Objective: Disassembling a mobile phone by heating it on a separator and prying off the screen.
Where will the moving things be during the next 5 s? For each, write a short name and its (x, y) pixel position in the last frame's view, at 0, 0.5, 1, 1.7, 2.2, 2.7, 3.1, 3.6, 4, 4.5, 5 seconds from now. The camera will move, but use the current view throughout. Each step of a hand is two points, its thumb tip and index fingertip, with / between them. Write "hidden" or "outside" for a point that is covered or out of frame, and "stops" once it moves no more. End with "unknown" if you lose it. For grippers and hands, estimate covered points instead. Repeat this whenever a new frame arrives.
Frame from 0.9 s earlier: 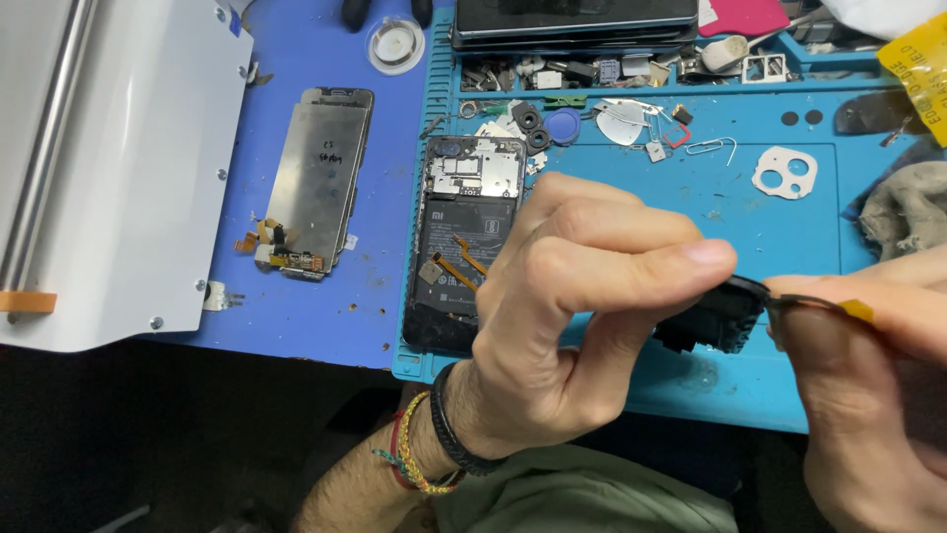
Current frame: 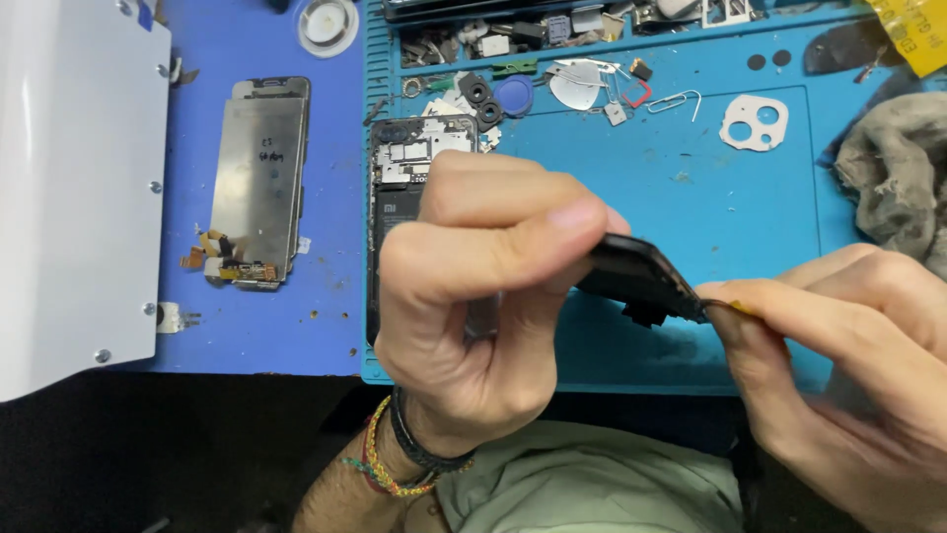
black phone screen assembly: (636, 278) (659, 271) (613, 253) (586, 248) (757, 343) (776, 346) (757, 365) (745, 371) (715, 339) (830, 345) (854, 312)
small blade with yellow tape: (729, 306) (727, 319) (731, 320) (761, 293) hidden hidden hidden hidden hidden hidden hidden
left hand: (558, 247)/(563, 237) (559, 233)/(561, 226) (510, 214)/(487, 206) (513, 225)/(477, 188) (789, 372)/(794, 293) (798, 497)/(826, 245) outside/(804, 272) outside/(810, 279) outside/(833, 272) outside (841, 343)/(936, 316)
right hand: (724, 299)/(713, 282) (719, 309)/(710, 290) (733, 315)/(724, 297) (771, 289)/(766, 258) (659, 391)/(834, 197) (718, 407)/(792, 205) (732, 420)/(796, 213) (706, 419)/(757, 218) (670, 375)/(736, 201) (750, 371)/(768, 281) (829, 325)/(887, 203)

